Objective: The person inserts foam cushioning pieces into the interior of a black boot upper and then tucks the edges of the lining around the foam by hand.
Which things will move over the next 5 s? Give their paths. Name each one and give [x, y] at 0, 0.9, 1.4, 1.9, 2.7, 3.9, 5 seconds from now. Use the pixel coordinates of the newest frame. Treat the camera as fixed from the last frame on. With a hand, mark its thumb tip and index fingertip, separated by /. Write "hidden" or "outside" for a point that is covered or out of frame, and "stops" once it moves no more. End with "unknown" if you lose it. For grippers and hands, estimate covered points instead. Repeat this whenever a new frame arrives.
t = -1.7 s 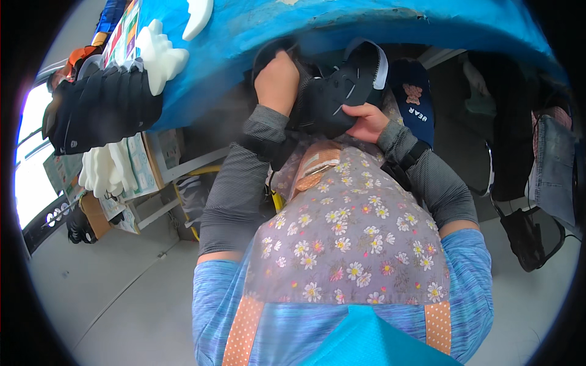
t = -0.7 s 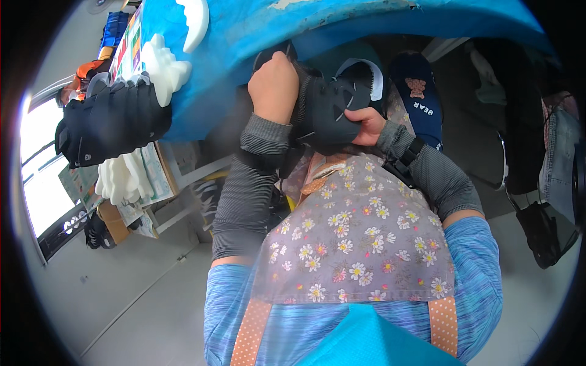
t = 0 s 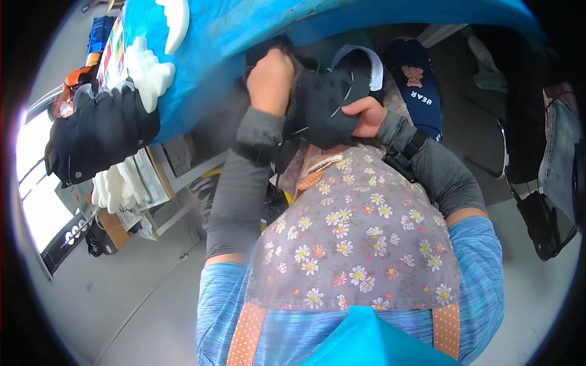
black boot upper with white zipper: [319, 99] [318, 97] [319, 93] [317, 97] [322, 91] [329, 88] [323, 94]
left hand: [284, 54]/[279, 60] [295, 55]/[288, 60] [285, 50]/[279, 62] [283, 52]/[275, 64] [285, 50]/[281, 62] [278, 53]/[277, 62] [275, 56]/[274, 65]
right hand: [344, 106]/[321, 96] [348, 106]/[325, 95] [343, 104]/[319, 92] [344, 106]/[320, 92] [347, 101]/[324, 92] [350, 103]/[334, 89] [347, 109]/[331, 93]

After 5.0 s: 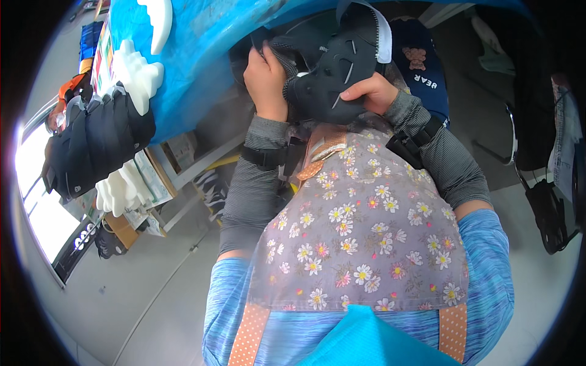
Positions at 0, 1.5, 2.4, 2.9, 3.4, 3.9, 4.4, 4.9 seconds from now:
black boot upper with white zipper: [320, 81] [326, 76] [326, 76] [327, 77] [328, 77] [320, 78] [314, 75] [304, 76]
left hand: [267, 44]/[268, 53] [265, 42]/[263, 48] [282, 39]/[280, 42] [286, 45]/[283, 52] [285, 46]/[279, 51] [279, 49]/[276, 57] [260, 52]/[256, 61] [296, 125]/[294, 110]
right hand: [347, 95]/[329, 79] [348, 104]/[337, 92] [348, 98]/[342, 90] [351, 99]/[341, 89] [348, 103]/[340, 95] [348, 89]/[334, 79] [348, 103]/[335, 84] [350, 100]/[331, 83]

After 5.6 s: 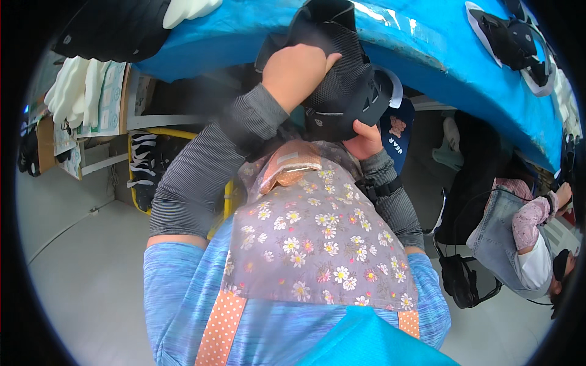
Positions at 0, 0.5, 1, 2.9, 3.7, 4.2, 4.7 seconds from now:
black boot upper with white zipper: [337, 82] [325, 100] [329, 100] [322, 106] [319, 107] [309, 103] [310, 98]
left hand: [339, 62]/[308, 65] [319, 76]/[311, 76] [325, 69]/[300, 75] [319, 64]/[293, 75] [308, 67]/[305, 78] [291, 51]/[275, 72] [290, 71]/[282, 81]
right hand: [356, 120]/[343, 98] [350, 115]/[331, 103] [342, 123]/[330, 106] [341, 124]/[327, 107] [339, 129]/[325, 114] [334, 123]/[326, 108] [332, 126]/[322, 109]

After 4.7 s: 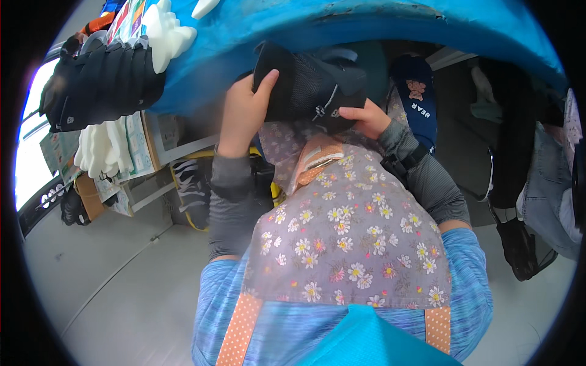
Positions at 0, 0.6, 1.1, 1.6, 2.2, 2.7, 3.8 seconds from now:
black boot upper with white zipper: [309, 90] [328, 91] [327, 91] [324, 92] [327, 95] [330, 96] [329, 90]
left hand: [276, 72]/[276, 83] [314, 48]/[301, 59] [302, 45]/[289, 61] [305, 63]/[301, 64] [307, 56]/[296, 70] [314, 62]/[308, 70] [302, 48]/[297, 64]
right hand: [342, 110]/[330, 95] [354, 97]/[340, 90] [352, 103]/[337, 88] [346, 103]/[331, 91] [352, 100]/[337, 94] [349, 105]/[334, 95] [353, 96]/[339, 92]

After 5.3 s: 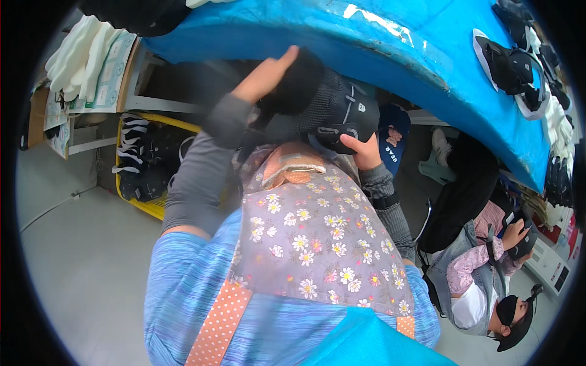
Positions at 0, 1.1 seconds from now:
black boot upper with white zipper: [325, 101] [343, 107]
left hand: [291, 50]/[293, 76] [348, 70]/[337, 69]
right hand: [343, 137]/[344, 114] [374, 127]/[357, 111]

